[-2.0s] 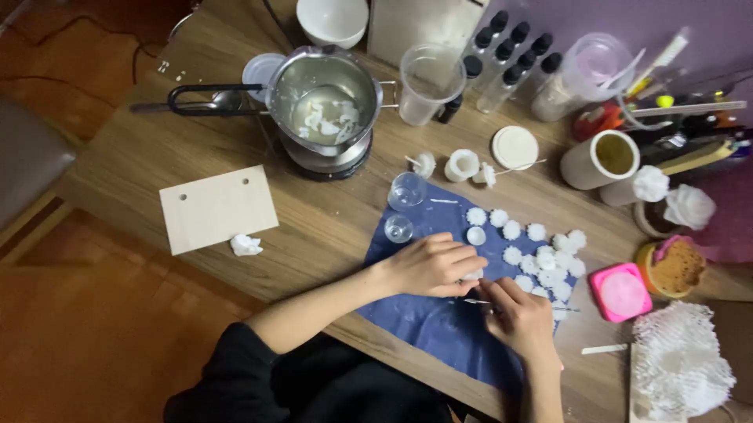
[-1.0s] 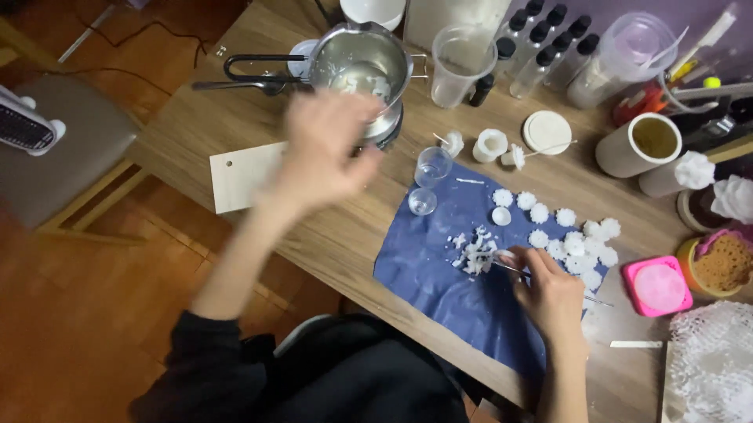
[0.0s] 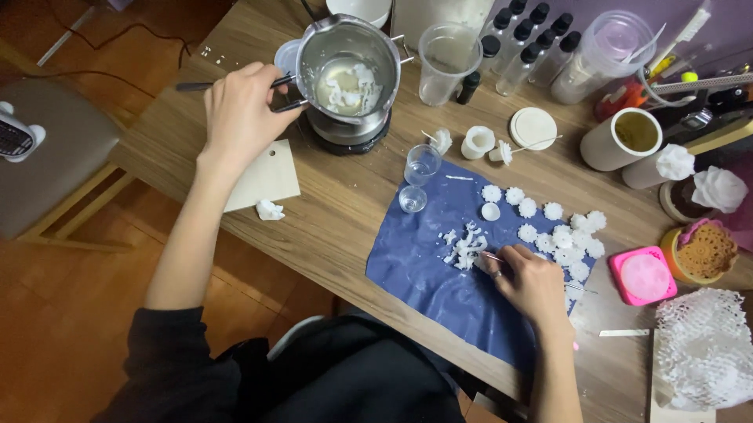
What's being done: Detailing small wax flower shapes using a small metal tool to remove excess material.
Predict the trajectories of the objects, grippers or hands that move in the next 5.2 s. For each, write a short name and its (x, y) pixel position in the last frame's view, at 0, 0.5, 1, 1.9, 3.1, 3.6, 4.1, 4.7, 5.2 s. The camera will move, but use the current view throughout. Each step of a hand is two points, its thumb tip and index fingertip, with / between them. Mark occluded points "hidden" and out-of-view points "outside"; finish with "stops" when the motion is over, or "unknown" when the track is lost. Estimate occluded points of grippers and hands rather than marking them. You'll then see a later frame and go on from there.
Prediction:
steel melting pot with black handle: (347, 71) (357, 119) (377, 140) (403, 140) (413, 141) (414, 138) (415, 135) stops
left hand: (306, 101)/(282, 97) (308, 155)/(291, 139) (325, 173)/(312, 156) (344, 165)/(341, 162) (352, 158)/(347, 161) (350, 153)/(347, 158) stops

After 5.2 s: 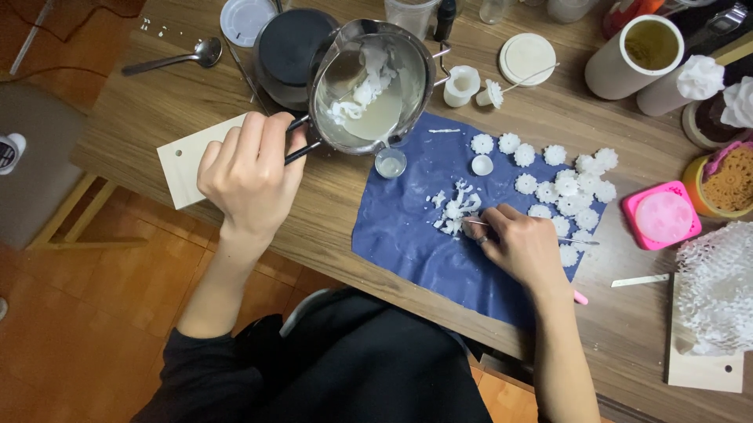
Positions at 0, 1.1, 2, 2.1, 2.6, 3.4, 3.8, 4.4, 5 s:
steel melting pot with black handle: (371, 86) (369, 81) (371, 82) (371, 83) (369, 93) (372, 95) (372, 96) stops

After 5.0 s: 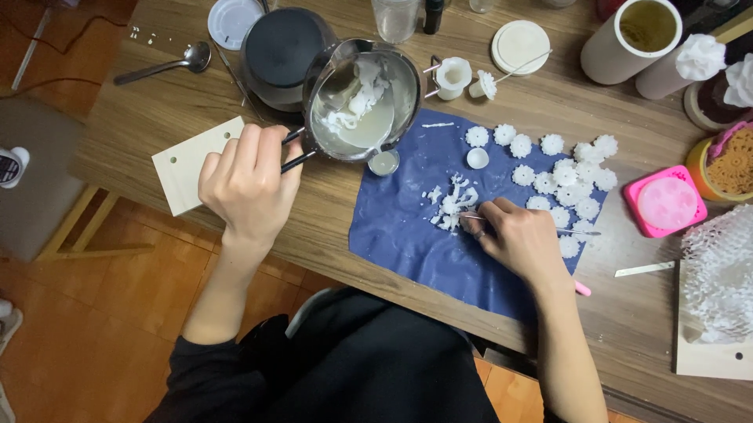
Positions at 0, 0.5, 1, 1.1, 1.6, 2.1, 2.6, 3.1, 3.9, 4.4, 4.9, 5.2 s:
steel melting pot with black handle: (361, 100) (361, 99) (362, 99) (361, 97) (349, 90) (264, 27) (260, 25) (266, 36) stops
thin metal carving tool: (528, 224) (528, 224) (528, 224) (528, 224) (529, 224) (528, 227) (528, 225) (535, 230) (520, 215) (489, 207) (477, 219) (476, 222)
small white wax flower: (471, 222) (469, 221) (469, 220) (470, 220) (470, 222) (472, 224) (472, 223) (484, 209) (478, 193) (459, 181) (455, 201) (456, 205)
left hand: (284, 131)/(284, 140) (284, 129)/(283, 140) (293, 133)/(285, 133) (294, 136)/(283, 130) (285, 135)/(278, 120) (220, 67)/(198, 54) (222, 66)/(194, 51) (397, 173)/(387, 155) (472, 200)/(495, 178) (455, 175)/(478, 168) (481, 224)/(471, 201) (479, 225)/(467, 198)
right hand: (472, 225)/(487, 223) (472, 225)/(486, 223) (470, 225)/(485, 223) (472, 223)/(485, 223) (474, 229)/(484, 223) (471, 223)/(486, 220) (474, 221)/(488, 224) (500, 206)/(490, 201) (505, 203)/(496, 193) (488, 205)/(482, 210) (475, 220)/(469, 223) (471, 224)/(468, 223)

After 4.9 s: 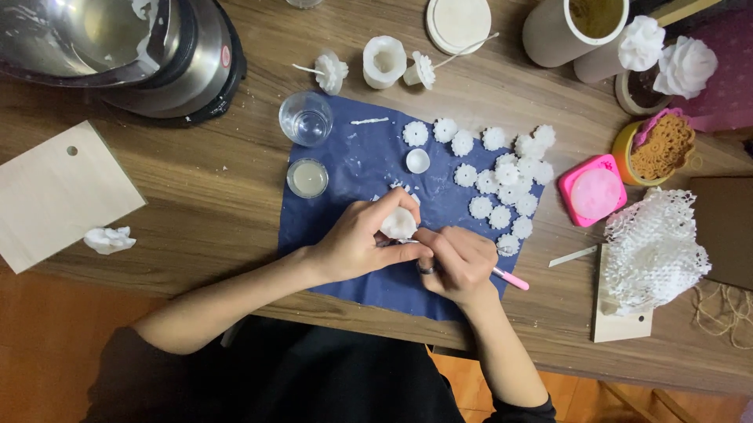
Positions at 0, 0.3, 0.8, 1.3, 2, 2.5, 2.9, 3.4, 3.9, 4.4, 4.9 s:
thin metal carving tool: (424, 242) (424, 245) (423, 248) (423, 250) (416, 256) (416, 256) (417, 247) (433, 237) (431, 243) (419, 247) (422, 247)
small white wax flower: (399, 223) (400, 228) (396, 230) (393, 235) (391, 249) (387, 260) (382, 254) (390, 225) (377, 209) (398, 225) (398, 231)
left hand: (429, 250)/(416, 223) (427, 250)/(412, 220) (427, 270)/(421, 221) (428, 256)/(403, 227) (420, 270)/(397, 236) (421, 266)/(391, 253) (420, 239)/(384, 250) (427, 281)/(396, 231) (414, 217)/(389, 216) (425, 280)/(406, 213) (425, 251)/(412, 226)
right hand: (423, 248)/(415, 242) (419, 251)/(414, 243) (425, 248)/(405, 243) (415, 253)/(402, 252) (407, 260)/(402, 271) (405, 262)/(403, 272) (418, 250)/(413, 258) (435, 237)/(430, 254) (433, 246)/(436, 252) (416, 251)/(416, 252) (415, 248)/(416, 258)

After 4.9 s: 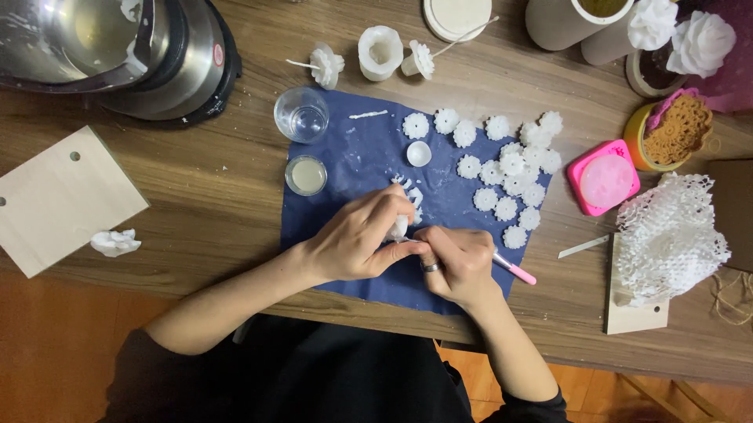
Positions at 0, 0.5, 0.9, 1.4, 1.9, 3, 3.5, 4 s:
small white wax flower: (398, 227) (394, 245) (391, 227) (397, 234) (396, 238) (397, 226) (401, 222) (399, 228)
left hand: (426, 247)/(412, 222) (422, 252)/(402, 246) (429, 259)/(403, 228) (425, 252)/(410, 231) (424, 255)/(406, 235) (424, 245)/(410, 223) (420, 247)/(418, 216) (421, 249)/(417, 223)
right hand: (416, 244)/(418, 253) (411, 248)/(421, 267) (413, 249)/(422, 268) (413, 247)/(425, 268) (412, 246)/(422, 266) (411, 238)/(426, 265) stops

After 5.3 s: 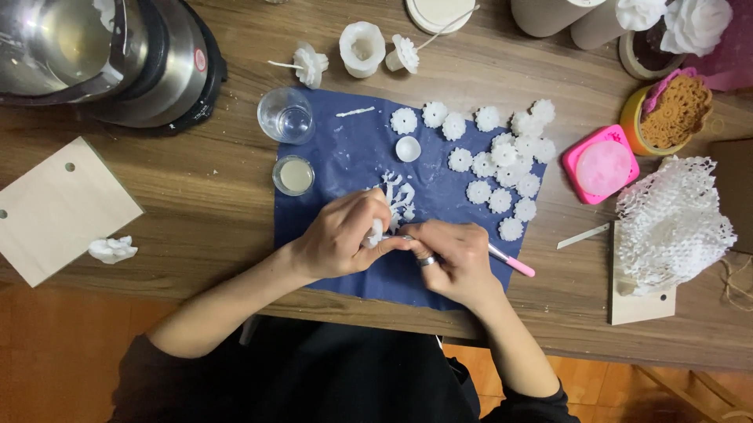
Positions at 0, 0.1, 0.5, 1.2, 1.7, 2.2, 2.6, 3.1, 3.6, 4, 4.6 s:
thin metal carving tool: (409, 237) (410, 238) (408, 228) (412, 229) (412, 236) (403, 237) (410, 231) (408, 231) (419, 214) (410, 223) (422, 218)
small white wax flower: (374, 233) (374, 235) (371, 235) (375, 211) (376, 228) (369, 215) (374, 224) (375, 216) (379, 197) (376, 205) (387, 206)
left hand: (412, 240)/(385, 230) (409, 239)/(385, 232) (407, 226)/(380, 231) (407, 231)/(385, 205) (408, 237)/(387, 226) (414, 248)/(379, 212) (408, 235)/(382, 220) (409, 240)/(379, 211) (396, 207)/(400, 182) (407, 233)/(399, 194) (409, 224)/(421, 179)
right hand: (402, 239)/(402, 248) (400, 238)/(400, 247) (410, 230)/(406, 232) (412, 229)/(408, 234) (406, 234)/(402, 240) (401, 238)/(407, 250) (407, 232)/(408, 242) (406, 230)/(410, 245) (419, 216)/(419, 231) (414, 224)/(417, 238) (420, 218)/(422, 228)

